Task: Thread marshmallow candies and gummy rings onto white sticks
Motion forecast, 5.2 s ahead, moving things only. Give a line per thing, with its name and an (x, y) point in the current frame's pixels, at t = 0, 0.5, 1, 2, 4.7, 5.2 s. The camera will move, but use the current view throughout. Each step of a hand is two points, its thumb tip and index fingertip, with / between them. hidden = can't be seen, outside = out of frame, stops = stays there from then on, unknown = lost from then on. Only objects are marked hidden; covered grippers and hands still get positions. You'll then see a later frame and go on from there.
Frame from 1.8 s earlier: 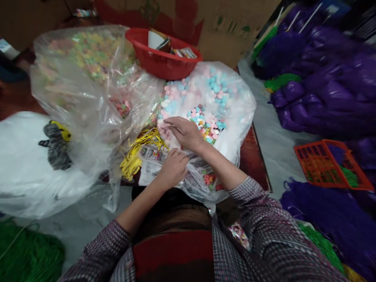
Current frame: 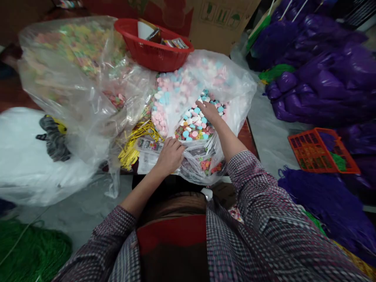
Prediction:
large clear bag of gummy rings: (88, 74) (88, 74) (88, 74) (78, 84) hidden hidden
small clear bag of red gummies: (116, 99) (116, 99) (116, 99) (109, 105) (280, 116) (248, 121)
left hand: (181, 153)/(185, 151) (181, 157)/(186, 151) (99, 120)/(89, 100) (84, 111)/(76, 98) unknown
right hand: (197, 100)/(197, 107) (194, 117)/(197, 108) (161, 115)/(154, 111) (114, 117)/(116, 112) (322, 100)/(302, 110) (271, 113)/(261, 118)

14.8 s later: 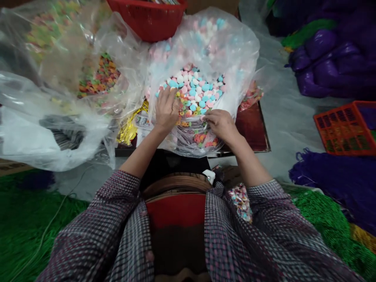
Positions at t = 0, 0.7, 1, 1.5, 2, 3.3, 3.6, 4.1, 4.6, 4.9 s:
white stick: hidden hidden hidden (194, 117) (189, 120) (194, 122) (207, 136) (200, 145) (199, 144) (203, 137)
left hand: (179, 99)/(177, 89) (190, 117)/(193, 112) (191, 117)/(194, 113) (195, 125)/(193, 130) (189, 120)/(192, 122) (169, 114)/(165, 122) (196, 149)/(191, 155) (194, 124)/(198, 126) (195, 120)/(193, 124) (193, 119)/(196, 115)
right hand: (207, 118)/(201, 118) (206, 119)/(203, 120) (192, 119)/(187, 119) (192, 119)/(188, 116) (191, 123)/(187, 124) (207, 119)/(203, 122) (217, 116)/(208, 121) (196, 131)/(193, 138) (193, 131)/(190, 135) (212, 116)/(209, 118)

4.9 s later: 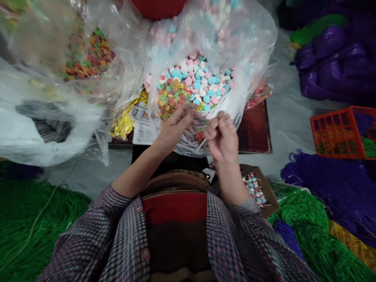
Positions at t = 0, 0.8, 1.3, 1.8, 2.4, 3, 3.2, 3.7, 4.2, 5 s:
white stick: (207, 137) (222, 124) hidden hidden (214, 103) (205, 113) (208, 115) (203, 118) (203, 122) (203, 146)
blue marshmallow candy: hidden hidden hidden (193, 97) (190, 100) (189, 109) (188, 110) (190, 112) (191, 111) (186, 113)
blue marshmallow candy: hidden hidden (206, 99) (205, 100) (204, 100) (194, 113) (196, 109) (192, 111) (192, 110) (186, 110)
left hand: (197, 117)/(200, 112) (203, 127)/(203, 120) (198, 105)/(196, 106) (191, 102)/(194, 97) (189, 103)/(188, 97) (187, 100)/(185, 108) (186, 101)/(185, 108) (187, 103)/(187, 110) (187, 103)/(185, 112) (188, 107)/(183, 110)
right hand: (219, 114)/(215, 116) (216, 125)/(215, 117) (211, 99)/(209, 104) unknown

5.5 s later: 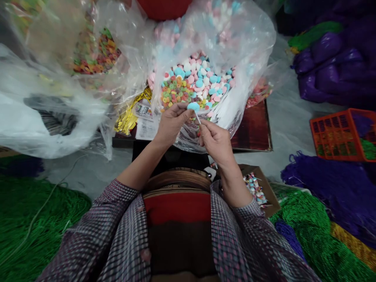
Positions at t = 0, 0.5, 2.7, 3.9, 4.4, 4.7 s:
white stick: (204, 135) (208, 145) (198, 113) (202, 117) (195, 133) (194, 136)
blue marshmallow candy: (193, 107) (196, 117) (192, 98) (200, 102) (193, 127) (192, 130)
blue marshmallow candy: (193, 105) (196, 115) (191, 95) (199, 99) (192, 124) (191, 126)
left hand: (196, 107)/(190, 107) (199, 120)/(195, 115) (175, 95)/(175, 103) (186, 101)/(181, 108) (184, 100)/(179, 106) (189, 104)/(181, 108)
right hand: (199, 124)/(191, 123) (197, 126)/(192, 130) (186, 106)/(187, 111) (192, 110)/(191, 115) (191, 132)/(188, 141) (191, 134)/(186, 140)

